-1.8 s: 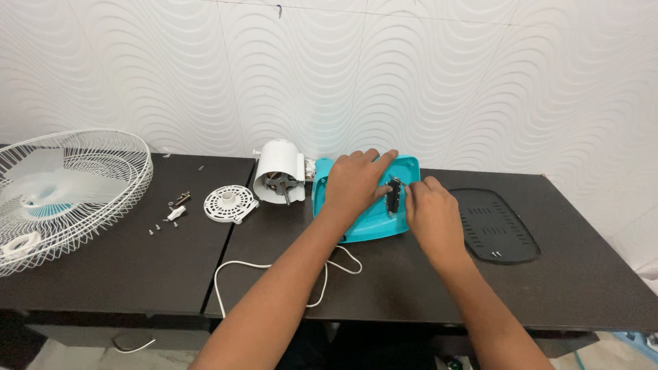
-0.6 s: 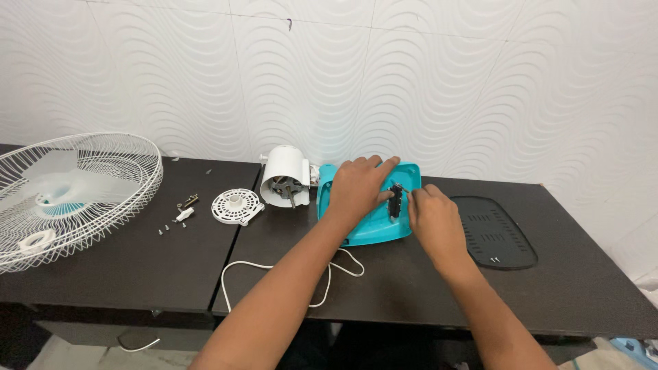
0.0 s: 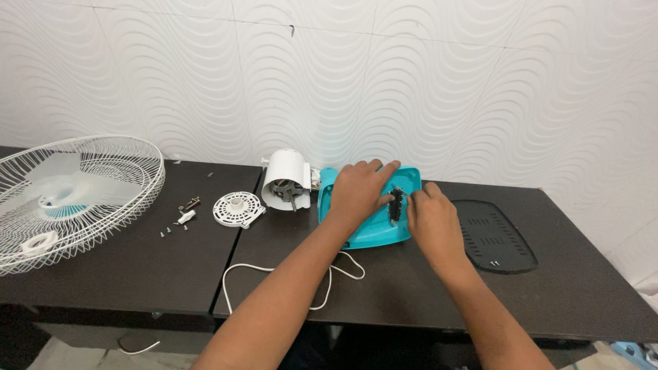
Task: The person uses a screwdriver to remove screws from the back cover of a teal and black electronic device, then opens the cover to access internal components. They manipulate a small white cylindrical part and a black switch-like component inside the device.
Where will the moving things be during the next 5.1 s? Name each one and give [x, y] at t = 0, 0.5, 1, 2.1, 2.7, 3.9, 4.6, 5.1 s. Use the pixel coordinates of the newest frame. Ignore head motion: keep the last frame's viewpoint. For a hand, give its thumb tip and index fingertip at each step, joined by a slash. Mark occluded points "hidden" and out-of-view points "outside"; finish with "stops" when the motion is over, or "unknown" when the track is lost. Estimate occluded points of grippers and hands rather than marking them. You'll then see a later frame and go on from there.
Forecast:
green-handled screwdriver: [408, 196] [410, 198] [425, 208] [415, 209] [531, 259] [542, 262] [405, 218] [378, 223]
small silver screw: hidden hidden [411, 193] [401, 198] [512, 263] [504, 263] stops
left hand: [392, 199]/[397, 161] [391, 200]/[397, 161] [392, 200]/[396, 161] [393, 199]/[399, 160] [393, 202]/[400, 162] [394, 199]/[406, 154] [335, 219]/[316, 185] [337, 224]/[325, 197]
right hand: [408, 198]/[416, 206] [406, 197]/[411, 192] [421, 208]/[425, 207] [406, 205]/[412, 196] [516, 263]/[519, 258] [524, 256]/[524, 250] [395, 215]/[393, 207] [367, 220]/[370, 220]

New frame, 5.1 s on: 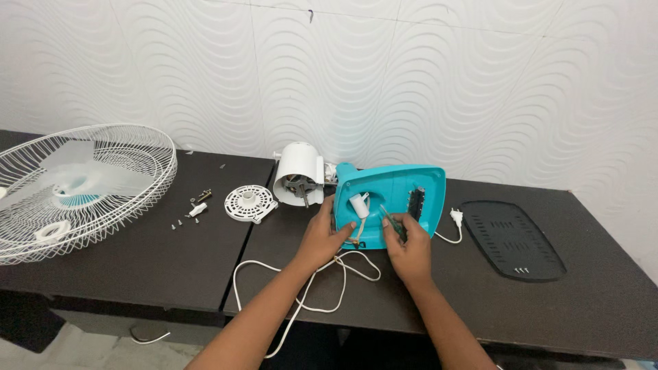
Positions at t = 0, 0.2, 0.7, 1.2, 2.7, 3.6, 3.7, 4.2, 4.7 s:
teal plastic fan base: [389, 207] [390, 209] [390, 209] [390, 210] [389, 207] [389, 222] stops
green-handled screwdriver: [397, 226] [412, 224] [428, 217] [447, 226] [461, 221] [455, 258] [455, 253] [441, 250] [431, 235]
black push-button switch block: [415, 203] [415, 203] [417, 206] [433, 207] [410, 220] [410, 220] [410, 220] [410, 220] [404, 224]
white cylindrical capacitor: [360, 206] [360, 206] [360, 206] [360, 206] [357, 206] [358, 219] [358, 219] [358, 219] [351, 219]
left hand: [354, 225]/[342, 197] [354, 228]/[342, 199] [353, 227]/[344, 199] [351, 220]/[339, 193] [348, 212]/[330, 185] [252, 205]/[286, 186] [250, 204]/[285, 184] [301, 201]/[305, 185] [348, 212]/[321, 172]
right hand: [385, 223]/[388, 222] [399, 217]/[403, 218] [409, 211]/[427, 205] [425, 213]/[436, 213] [448, 213]/[441, 204] [469, 239]/[455, 215] [468, 239]/[454, 213] [447, 231]/[428, 213] [422, 227]/[426, 210]

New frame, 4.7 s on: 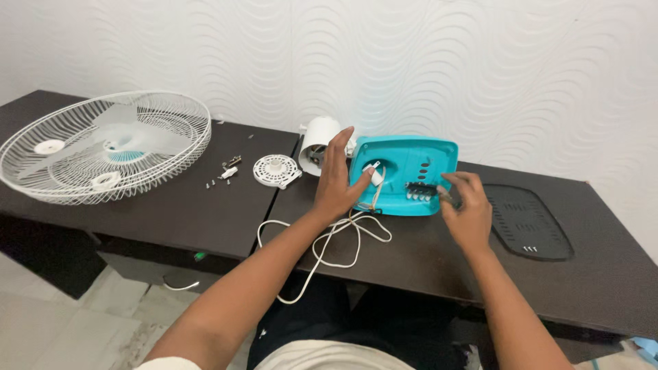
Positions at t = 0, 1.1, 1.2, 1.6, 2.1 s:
black push-button switch block: [423, 190] [427, 187] [427, 188] [433, 192] [440, 189]
left hand: [371, 170]/[349, 128] [373, 163]/[360, 146] stops
right hand: [440, 192]/[445, 176] [431, 194]/[436, 183] [432, 196]/[437, 185] [443, 198]/[444, 185] [443, 194]/[452, 188]

